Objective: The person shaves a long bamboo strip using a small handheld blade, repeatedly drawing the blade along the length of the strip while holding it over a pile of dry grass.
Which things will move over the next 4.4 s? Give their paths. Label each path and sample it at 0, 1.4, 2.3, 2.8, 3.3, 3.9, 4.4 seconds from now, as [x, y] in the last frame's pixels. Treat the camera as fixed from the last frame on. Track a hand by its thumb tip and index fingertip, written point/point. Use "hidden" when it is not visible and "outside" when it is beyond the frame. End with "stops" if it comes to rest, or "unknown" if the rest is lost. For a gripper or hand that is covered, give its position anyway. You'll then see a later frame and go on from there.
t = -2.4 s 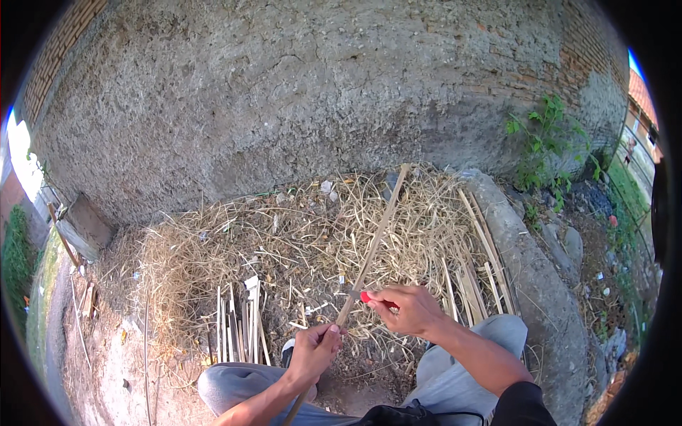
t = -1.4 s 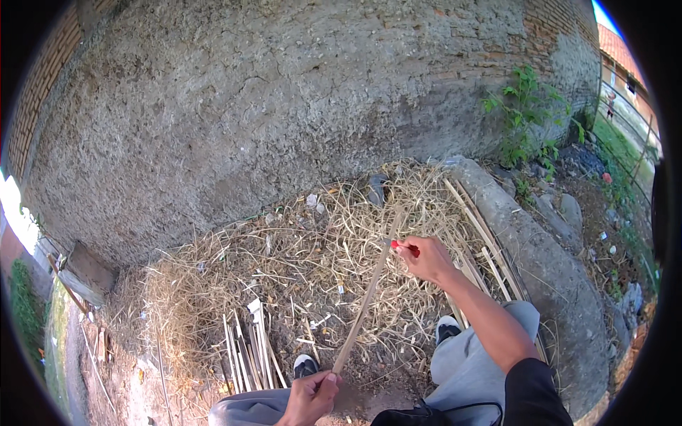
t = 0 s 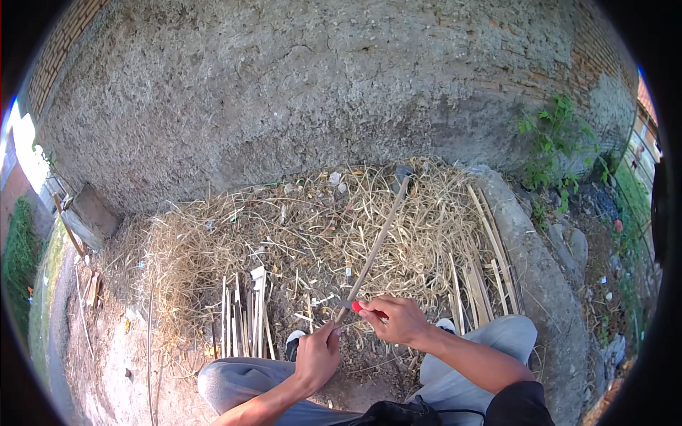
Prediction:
long bamboo strip: [345, 311] [364, 328] [380, 330] [366, 335] [339, 302] [374, 317] [370, 316]
red utility knife: [372, 311] [456, 243] [461, 230] [470, 237] [442, 266] [480, 228] [447, 248]
left hand: [333, 335]/[336, 331] [339, 364]/[341, 357] [350, 370]/[350, 364] [346, 368]/[348, 367] [329, 325]/[329, 329] [349, 345]/[364, 346] [351, 331]/[368, 336]
right hand: [364, 314]/[367, 309] [457, 221]/[453, 230] [454, 224]/[458, 228] [470, 218]/[466, 223] [424, 256]/[427, 262] [475, 203]/[471, 206] [438, 224]/[438, 224]

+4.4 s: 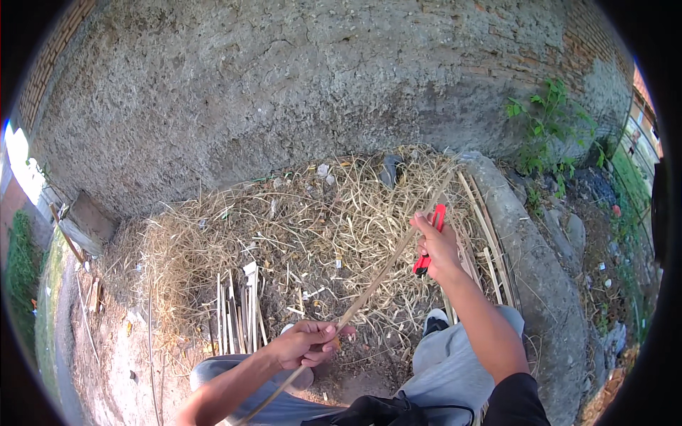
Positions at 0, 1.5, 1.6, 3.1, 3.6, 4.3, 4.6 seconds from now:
long bamboo strip: [352, 311] [342, 230] [341, 232] [213, 236] [241, 202] [305, 271] [333, 264]
red utility knife: [430, 240] [494, 200] [492, 199] [403, 236] [396, 234] [368, 233] [383, 264]
left hand: [331, 326]/[350, 330] [263, 255]/[256, 249] [265, 259]/[255, 251] [196, 237]/[204, 236] [198, 245]/[200, 238] [292, 295]/[301, 305] [320, 280]/[331, 289]
right hand: [420, 216]/[421, 215] [506, 172]/[504, 177] [506, 172]/[503, 175] [395, 211]/[394, 213] [382, 214]/[377, 216] [362, 236]/[366, 211] [376, 262]/[374, 254]

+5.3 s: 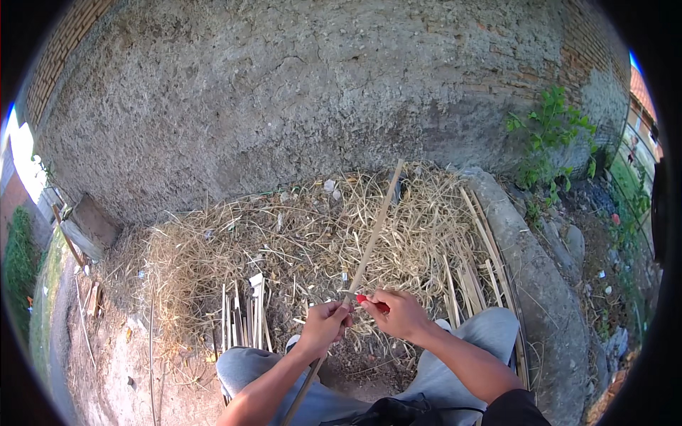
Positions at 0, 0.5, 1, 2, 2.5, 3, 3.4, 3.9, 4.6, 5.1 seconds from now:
long bamboo strip: [348, 298] [346, 296] [348, 293] [346, 294] [347, 291] [360, 307] [365, 315] [353, 299] [370, 311] [368, 317]
red utility knife: [375, 305] [376, 305] [371, 301] [367, 298] [370, 291] [402, 254] [444, 243] [425, 260] [420, 262] [427, 264]
left hand: [347, 307]/[353, 313] [344, 303]/[352, 309] [347, 308]/[348, 313] [345, 312]/[348, 321] [347, 309]/[347, 319] [350, 332]/[350, 338] [345, 349]/[344, 356] [341, 326]/[351, 333] [355, 326]/[365, 337] [341, 309]/[343, 311]
right hand: [366, 305]/[378, 305] [366, 306]/[377, 306] [363, 304]/[368, 294] [359, 301]/[365, 288] [362, 294]/[368, 280] [400, 254]/[404, 251] [442, 235]/[433, 241] [419, 240]/[417, 245] [411, 242]/[410, 246] [418, 245]/[417, 248]

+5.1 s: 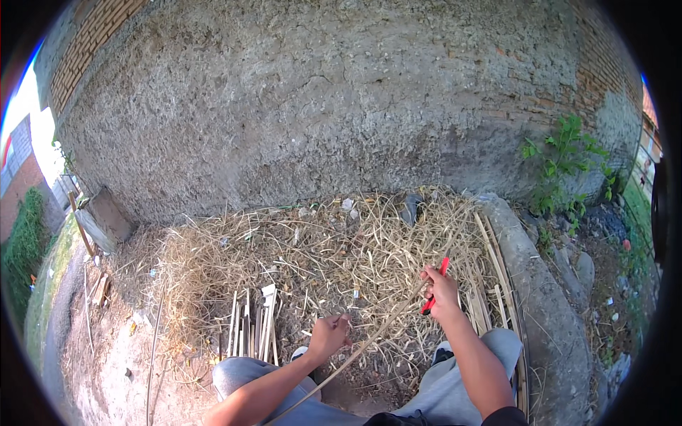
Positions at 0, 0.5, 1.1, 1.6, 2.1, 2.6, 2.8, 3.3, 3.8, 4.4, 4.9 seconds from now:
long bamboo strip: [376, 333] [378, 335] [379, 331] [377, 333] [369, 327] [353, 319] [354, 317] [359, 314] [363, 314] [361, 309] [364, 304]
red utility knife: [436, 285] [438, 285] [434, 285] [434, 285] [431, 269] [383, 321] [383, 324] [382, 328] [384, 329] [382, 324] [383, 319]
left hand: [350, 323]/[352, 326] [343, 326]/[346, 307] [368, 331]/[375, 335] [370, 334]/[379, 341] [362, 342]/[370, 348] [347, 325]/[358, 331] [349, 323]/[359, 330] stops
right hand: [429, 267]/[427, 270] [429, 266]/[428, 271] [426, 267]/[426, 271] [426, 267]/[424, 270] [425, 266]/[422, 268] [377, 323]/[380, 314] [374, 327]/[381, 322] [372, 330]/[382, 330] [375, 331]/[385, 331] [374, 327]/[382, 327] [375, 322]/[384, 321]

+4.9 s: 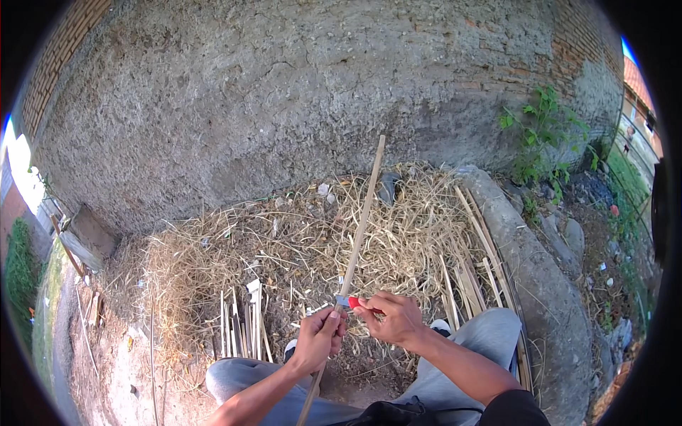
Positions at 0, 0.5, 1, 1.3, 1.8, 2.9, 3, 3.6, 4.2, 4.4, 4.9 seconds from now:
long bamboo strip: [344, 292] [342, 289] [343, 289] [340, 289] [340, 293] [350, 283] [347, 283] [344, 280] [335, 279] stops
red utility knife: [367, 307] [367, 303] [368, 298] [365, 297] [366, 286] [392, 257] [389, 256] [380, 249] [376, 231] [374, 227] [379, 220]
left hand: [336, 315]/[347, 318] [339, 312]/[348, 316] [337, 315]/[343, 318] [335, 317]/[340, 321] [333, 323]/[337, 326] [347, 303]/[351, 312] [345, 299]/[349, 309] [342, 290]/[347, 301] [335, 291]/[341, 302] stops
right hand: [358, 310]/[367, 309] [359, 307]/[367, 305] [361, 301]/[369, 300] [356, 299]/[364, 299] [357, 288]/[364, 288] [386, 258]/[387, 257] [382, 256]/[382, 255] [375, 247]/[375, 249] [370, 228]/[370, 230] [367, 227]/[367, 230] [373, 219]/[374, 223]

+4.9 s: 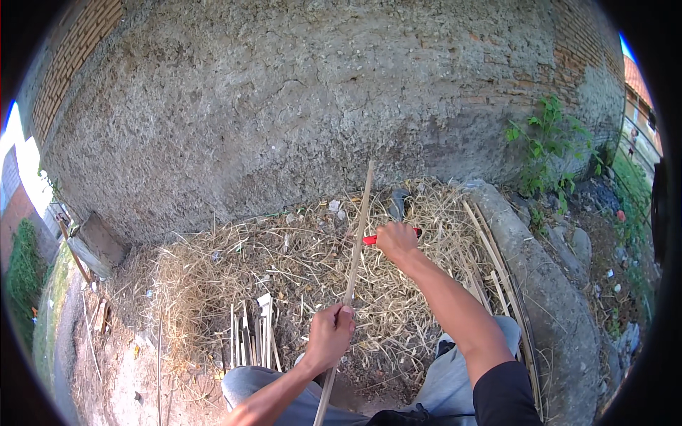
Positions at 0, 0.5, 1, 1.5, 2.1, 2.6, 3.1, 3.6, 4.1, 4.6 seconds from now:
long bamboo strip: [348, 295] [354, 304] [358, 313] [352, 309] [361, 318] [368, 319] [366, 320] [368, 314] [366, 312] [373, 319]
red utility knife: [390, 236] [407, 263] [407, 280] [406, 272] [411, 282] [412, 275] [412, 277] [408, 271] [405, 266] [430, 248]
left hand: [347, 307]/[354, 318] [340, 328]/[351, 332] [341, 334]/[353, 339] [340, 332]/[352, 335] [349, 341]/[359, 344] [361, 335]/[367, 347] [359, 333]/[362, 347] [362, 326]/[366, 341] [364, 321]/[368, 334] [363, 337]/[365, 352]
right hand: [384, 236]/[385, 239] [395, 265]/[402, 259] [400, 281]/[397, 284] [395, 280]/[399, 268] [401, 283]/[402, 275] [403, 275]/[405, 280] [403, 278]/[406, 282] [399, 273]/[401, 275] [396, 265]/[397, 269] [420, 251]/[421, 253]

